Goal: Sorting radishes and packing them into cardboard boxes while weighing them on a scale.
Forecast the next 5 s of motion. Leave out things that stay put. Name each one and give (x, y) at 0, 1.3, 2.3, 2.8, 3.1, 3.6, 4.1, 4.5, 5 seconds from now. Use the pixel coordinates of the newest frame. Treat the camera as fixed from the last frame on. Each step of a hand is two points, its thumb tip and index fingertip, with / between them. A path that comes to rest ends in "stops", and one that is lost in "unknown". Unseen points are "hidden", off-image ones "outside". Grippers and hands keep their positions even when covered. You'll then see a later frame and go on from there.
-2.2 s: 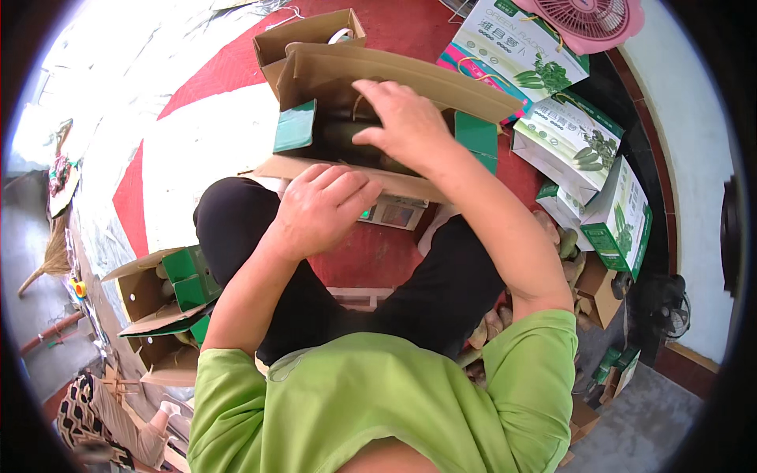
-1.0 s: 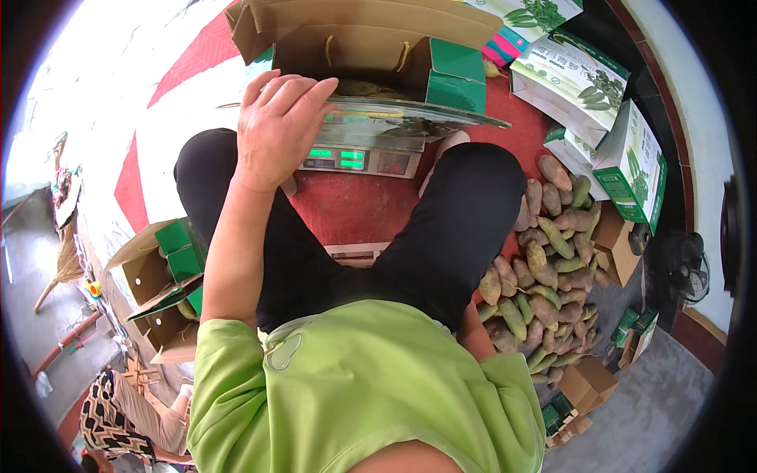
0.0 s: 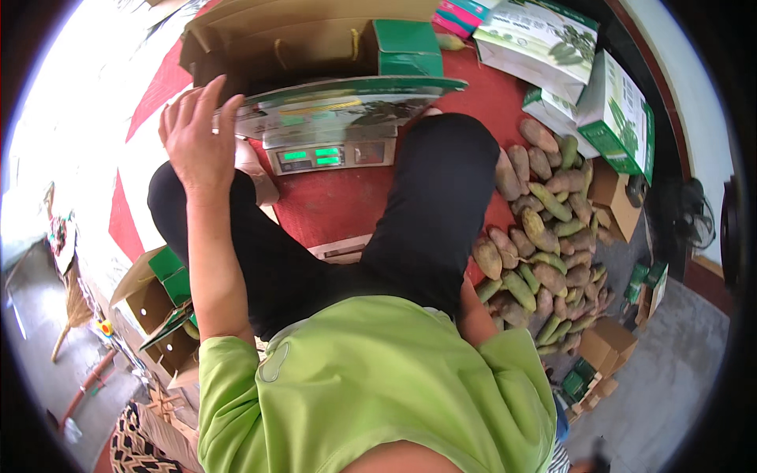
long green radish with yellowish tip: hidden hidden (471, 319) (474, 315) (473, 316) (474, 329) (511, 285) (533, 213) (519, 88)
left hand: (240, 95)/(224, 77) (204, 92)/(206, 80) (194, 87)/(195, 79) (201, 88)/(200, 80) (201, 89)/(200, 79) (202, 89)/(204, 79) (198, 91)/(200, 83) (217, 103)/(214, 93) (232, 99)/(225, 87)
right hand: (430, 239)/(427, 237) (463, 255)/(463, 255) (471, 320)/(477, 322) (461, 324)/(471, 330) (462, 323)/(467, 331) (477, 330)/(475, 336) (516, 296)/(510, 298) (545, 235)/(537, 230) (555, 127)/(539, 110)

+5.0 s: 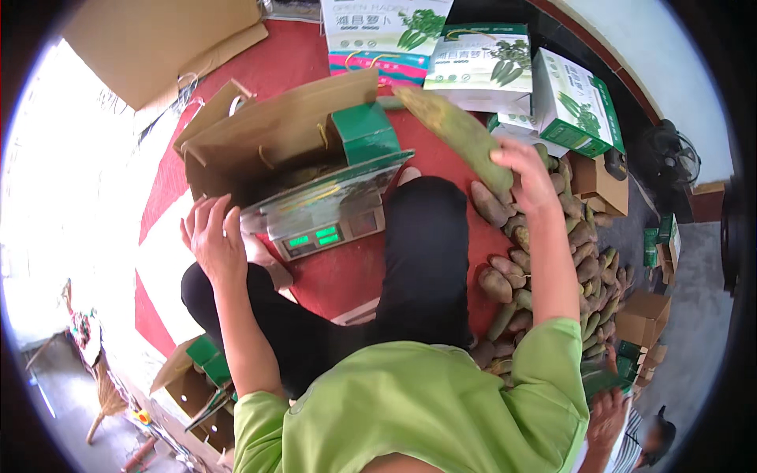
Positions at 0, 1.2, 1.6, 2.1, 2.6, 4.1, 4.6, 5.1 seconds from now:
long green radish with yellowish tip: (457, 134) (292, 168) stops
right hand: (494, 155)/(479, 144) (398, 89)/(393, 86) (404, 83)/(399, 89) (397, 90)/(401, 69) (377, 81)/(380, 70) (463, 313)/(463, 310) (472, 333)/(478, 329) (481, 328)/(483, 333)

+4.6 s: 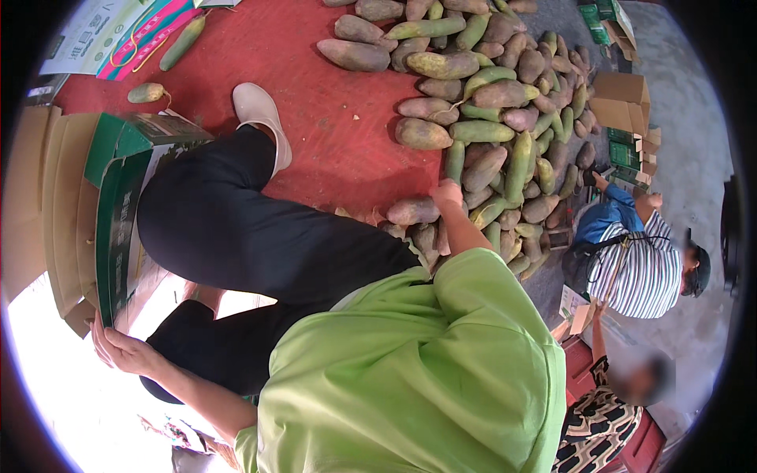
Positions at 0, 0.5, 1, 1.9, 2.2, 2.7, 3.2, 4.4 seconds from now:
cardboard radish box with dark green flaps: (104, 219) (104, 219) (104, 219) (104, 219) (104, 219) (104, 219) (104, 219) (102, 249)
smooth green radish: (454, 163) (454, 166) (447, 161) (382, 159) (262, 71) (98, 226) (121, 231) (121, 231)
left hand: (102, 331)/(96, 314) (103, 329)/(97, 317) (103, 329)/(98, 320) (117, 322)/(109, 312) (120, 319)/(110, 310) (116, 318)/(109, 307) (115, 325)/(107, 315) (128, 301)/(115, 291)
right hand: (431, 193)/(435, 183) (439, 181)/(445, 184) (429, 168)/(433, 175) (397, 177)/(397, 181) (304, 121)/(297, 97) (109, 210)/(94, 183) (77, 102)/(95, 101) (72, 125)/(47, 110)

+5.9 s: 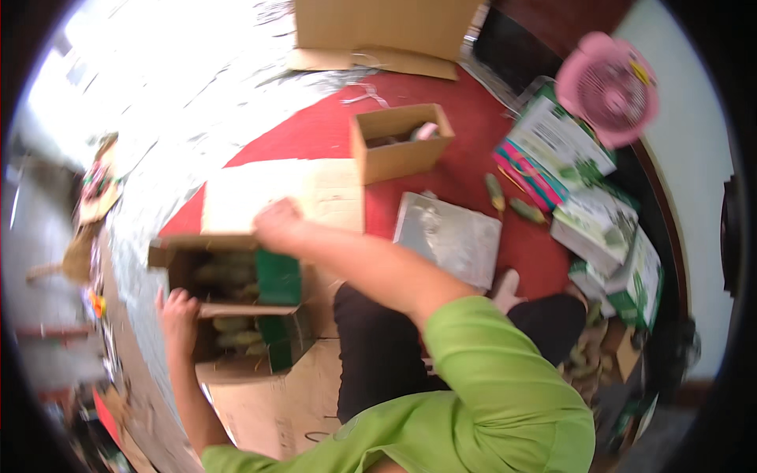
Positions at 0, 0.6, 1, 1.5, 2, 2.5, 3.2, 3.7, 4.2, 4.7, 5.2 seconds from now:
cardboard radish box with dark green flaps: (231, 274) (251, 280) (266, 287) stops
white and bright green radish box: hidden outside outside outside (620, 395) (660, 279) (537, 246) (500, 235) (477, 225) (481, 228) (490, 235)
tapered green radish: hidden hidden hidden (525, 375) (525, 375) (525, 375) (525, 375) (525, 375) (488, 380) (520, 364) (565, 335)
left hand: (196, 307)/(195, 309) (230, 270)/(230, 257) (431, 246)/(440, 233) (476, 268)/(485, 261) (478, 264)/(484, 255) (484, 236)/(493, 213) (508, 253)/(503, 222) (477, 252)/(483, 242) (461, 250)/(467, 245) (469, 256)/(468, 251) (473, 263)/(468, 259)
right hand: (267, 235)/(269, 226) (396, 197)/(394, 193) (531, 230)/(526, 224) (619, 368)/(646, 353) (628, 381)/(633, 385) (615, 252)/(619, 247) (518, 259)/(517, 255) (557, 328)/(558, 325) (494, 371)/(501, 369) (480, 364)/(492, 358) (495, 357)/(506, 344)

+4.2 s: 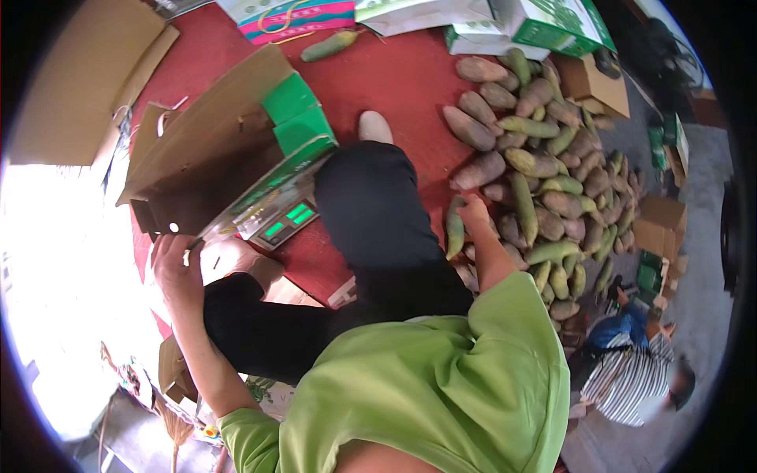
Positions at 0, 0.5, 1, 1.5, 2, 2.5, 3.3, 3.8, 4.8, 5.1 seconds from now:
white and bright green radish box: (231, 160) (231, 162) (221, 177) (218, 177) (221, 159) (222, 156) (223, 154) (233, 150) (220, 178) (228, 163)
tapered green radish: (454, 227) (450, 207) (439, 162) (393, 30) (203, 179) hidden hidden hidden (222, 187) (222, 187)
thick long green radish: (524, 207) (524, 207) (524, 207) (524, 207) (524, 207) (524, 207) (513, 199) (513, 192) (372, 87) (234, 160)
left hand: (194, 245)/(190, 239) (206, 237)/(200, 236) (215, 237)/(209, 239) (219, 233)/(211, 236) (215, 233)/(207, 233) (206, 233)/(199, 231) (194, 235)/(186, 231) (199, 235)/(194, 233) (216, 240)/(213, 239) (213, 241)/(212, 239)
right hand: (457, 209)/(464, 200) (438, 212)/(447, 194) (443, 196)/(443, 175) (468, 49)/outside (205, 182)/(183, 164) (300, 145)/(291, 122) (515, 228)/(526, 219) (509, 218)/(523, 210) (433, 143)/(419, 94) (242, 165)/(256, 138)

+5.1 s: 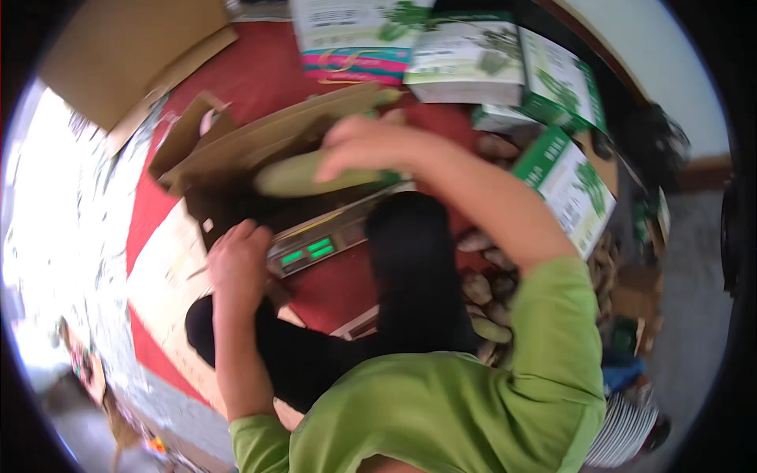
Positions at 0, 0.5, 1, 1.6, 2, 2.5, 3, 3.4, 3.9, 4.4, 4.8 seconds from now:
white and green box with radish picture: (568, 192) (568, 192) (568, 192) (568, 192) (564, 193) (570, 183) (559, 59) (527, 50) (502, 27) (479, 47) (479, 47)
left hand: (263, 246)/(263, 244) (259, 237)/(254, 233) (249, 233)/(248, 227) (249, 233)/(247, 226) (253, 233)/(250, 230) (258, 235)/(253, 234) (261, 235)/(255, 236) (256, 241)/(252, 240) (255, 242)/(252, 237) (257, 237)/(254, 233) (249, 234)/(247, 228)
right hand: (328, 181)/(333, 163) (356, 134)/(351, 118) (418, 248)/(418, 241) (500, 226)/(510, 228) (534, 213)/(531, 211) (559, 232)/(555, 223) (533, 88)/(519, 82) (493, 66)/(486, 67) (481, 69)/(480, 66) (440, 195)/(437, 191) (427, 295)/(425, 291)

